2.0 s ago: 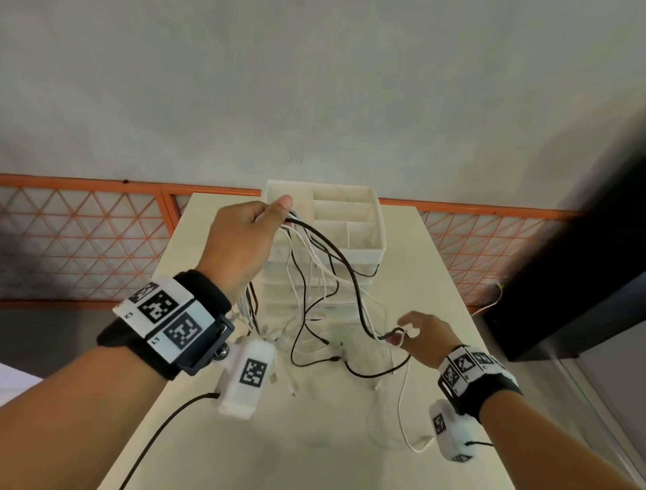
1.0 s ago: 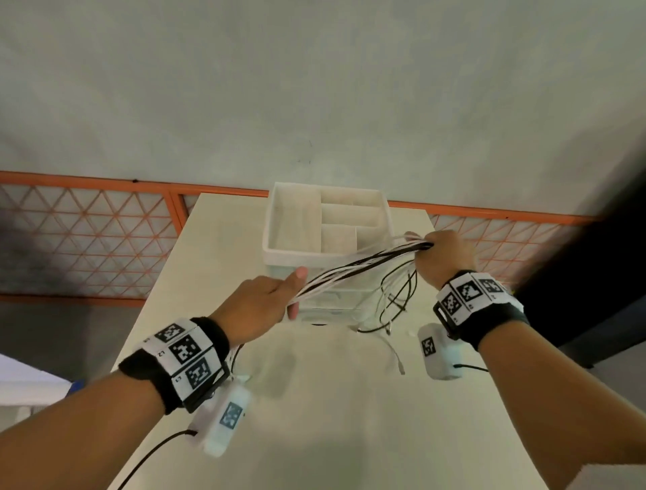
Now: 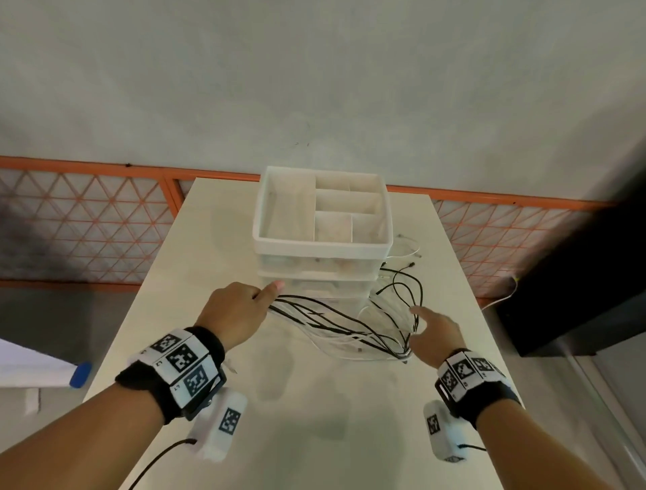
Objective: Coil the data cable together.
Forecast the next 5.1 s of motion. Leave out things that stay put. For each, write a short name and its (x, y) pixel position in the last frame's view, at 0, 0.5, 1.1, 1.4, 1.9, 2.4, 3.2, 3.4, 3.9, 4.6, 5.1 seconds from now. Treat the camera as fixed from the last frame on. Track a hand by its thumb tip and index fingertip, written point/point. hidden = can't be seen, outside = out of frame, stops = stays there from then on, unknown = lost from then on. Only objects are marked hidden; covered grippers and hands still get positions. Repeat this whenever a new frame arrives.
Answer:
bundle of black and white data cables: (353, 325) (304, 295) (296, 304) (292, 296) (302, 304) (306, 305) (305, 312) (300, 305) (302, 304) (301, 298) (304, 295)
left hand: (280, 277)/(253, 321) (303, 315)/(296, 316) (293, 319)/(290, 305) (255, 252)/(288, 283) (284, 265)/(303, 292) (287, 274)/(298, 290) (288, 288)/(302, 300) (286, 273)/(304, 286) (280, 273)/(284, 292) (283, 276)/(300, 293) (288, 271)/(306, 282)
right hand: (417, 339)/(409, 310) (316, 293)/(301, 286) (303, 307)/(285, 288) (295, 304)/(287, 290) (295, 318)/(292, 307) (291, 318)/(300, 293) (288, 327)/(290, 294) (296, 317)/(299, 287) (283, 321)/(294, 288) (297, 295)/(280, 274) (293, 296)/(300, 264)

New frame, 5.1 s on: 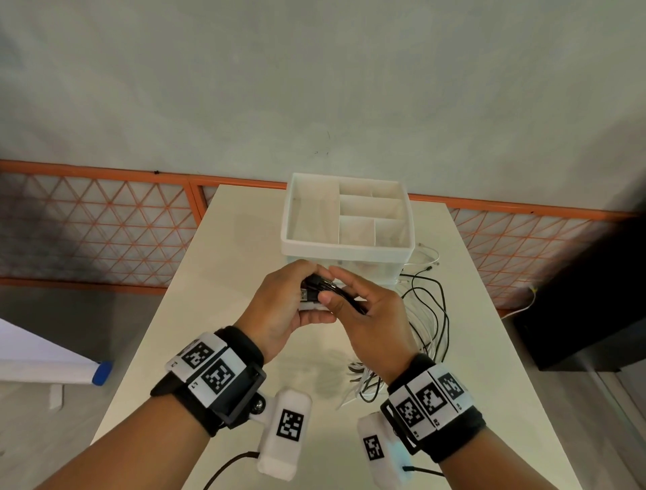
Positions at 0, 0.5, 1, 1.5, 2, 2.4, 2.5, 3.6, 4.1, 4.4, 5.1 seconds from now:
bundle of black and white data cables: (333, 293) (318, 300) (331, 307) (340, 319) (352, 300) (343, 238) (339, 245) (313, 275) (331, 305) (330, 307) (321, 288)
left hand: (318, 270)/(334, 281) (316, 264)/(319, 296) (304, 272)/(304, 292) (358, 271)/(342, 334) (346, 280)/(323, 320) (308, 219)/(324, 262) (346, 242)/(343, 266) (344, 244)/(333, 285) (353, 333)/(335, 319) (352, 315)/(334, 325) (341, 246)/(350, 292)
right hand: (323, 293)/(328, 263) (320, 294)/(305, 304) (321, 313)/(329, 331) (324, 328)/(317, 345) (349, 301)/(336, 293) (377, 261)/(360, 273) (356, 260)/(340, 267) (317, 342)/(309, 303) (378, 301)/(387, 314) (378, 293)/(393, 303) (343, 268)/(327, 252)

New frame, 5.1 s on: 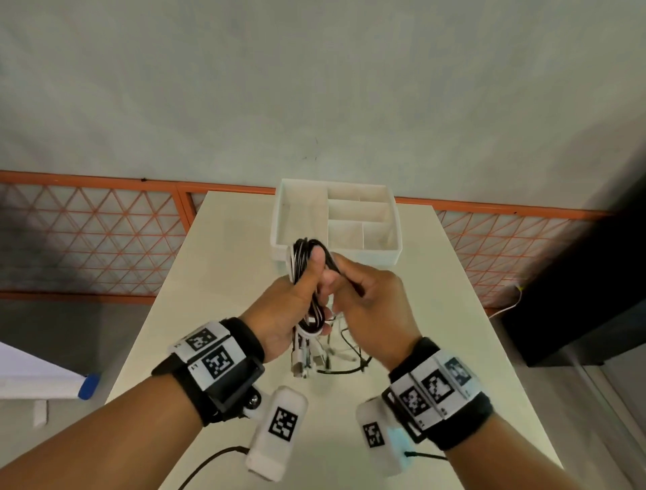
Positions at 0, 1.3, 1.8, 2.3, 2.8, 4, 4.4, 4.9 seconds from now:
bundle of black and white data cables: (310, 291) (284, 274) (333, 310) (299, 290) (299, 290) (282, 280) (334, 292) (319, 293)
left hand: (329, 249)/(338, 294) (314, 250)/(316, 269) (356, 320)/(345, 319) (320, 278)/(324, 281) (332, 251)/(342, 270) (314, 269)/(311, 275) (344, 318)/(354, 295) (349, 272)/(357, 281)
right hand: (331, 271)/(315, 256) (348, 324)/(340, 334) (367, 303)/(355, 303) (355, 269)/(356, 286) (312, 295)/(297, 279) (335, 315)/(330, 325) (349, 299)/(340, 283) (347, 285)/(337, 293)

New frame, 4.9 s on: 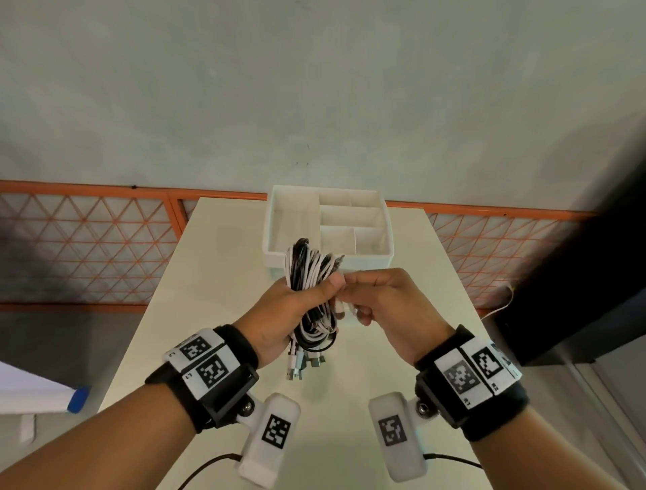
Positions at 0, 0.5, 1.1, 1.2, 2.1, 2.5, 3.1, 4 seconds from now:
bundle of black and white data cables: (312, 301) (314, 303) (310, 304) (312, 304) (307, 302) (316, 288) (319, 299) (325, 302)
left hand: (341, 279)/(350, 288) (344, 276)/(349, 293) (334, 300)/(347, 286) (336, 308)/(350, 291) (328, 313)/(346, 297) (336, 294)/(352, 284) (335, 304)/(345, 287) (343, 308)/(363, 282)
right hand: (340, 291)/(330, 300) (331, 290)/(335, 306) (331, 277)/(334, 270) (329, 284)/(337, 280) (324, 292)/(322, 287) (325, 275)/(322, 261) (346, 254)/(334, 230) (342, 264)/(340, 235)

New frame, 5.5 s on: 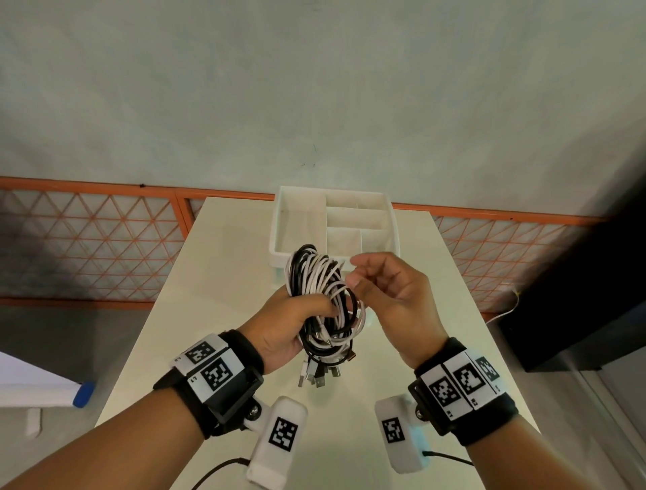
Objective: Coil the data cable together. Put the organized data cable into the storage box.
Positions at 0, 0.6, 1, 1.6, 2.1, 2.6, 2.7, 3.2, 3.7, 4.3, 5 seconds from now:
bundle of black and white data cables: (324, 307) (323, 305) (322, 306) (318, 294) (317, 307) (319, 312) (317, 310) (343, 317) (355, 307) (326, 302) (318, 320)
clear plastic drawer: hidden hidden hidden hidden hidden hidden hidden (313, 307) (321, 310) (314, 328) (327, 333)
left hand: (335, 316)/(348, 295) (336, 312)/(353, 291) (334, 310)/(349, 286) (343, 297)/(344, 290) (318, 295)/(312, 289) (317, 310)/(314, 305) (314, 306)/(313, 302) (313, 316)/(316, 313) (331, 318)/(325, 320) (305, 347)/(304, 337) (306, 329)/(306, 332)
right hand: (351, 279)/(351, 267) (338, 272)/(336, 252) (333, 282)/(335, 263) (306, 332)/(318, 268) (303, 348)/(313, 273) (308, 353)/(311, 271) (302, 350)/(311, 269) (340, 349)/(340, 293) (354, 339)/(351, 282) (333, 335)/(317, 278) (305, 337)/(300, 300)

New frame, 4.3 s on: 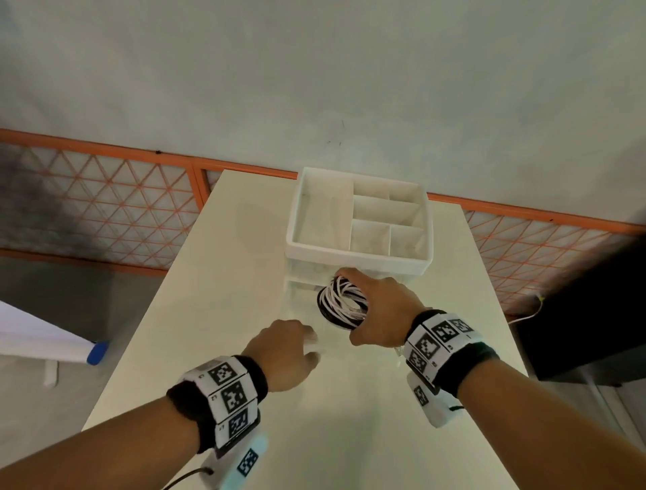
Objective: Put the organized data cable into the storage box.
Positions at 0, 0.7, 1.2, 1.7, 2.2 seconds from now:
bundle of black and white data cables: (344, 303) (333, 319) (335, 323) (347, 324) (344, 306)
clear plastic drawer: (328, 328) (342, 335) (342, 335) (345, 331) (342, 311)
left hand: (318, 349)/(316, 336) (319, 327)/(319, 330) (320, 326)/(325, 305) (317, 315)/(318, 312) (325, 323)/(328, 314)
right hand: (350, 340)/(336, 275) (318, 337)/(315, 295) (316, 344)/(332, 294) (321, 374)/(324, 328) (334, 336)/(333, 307)

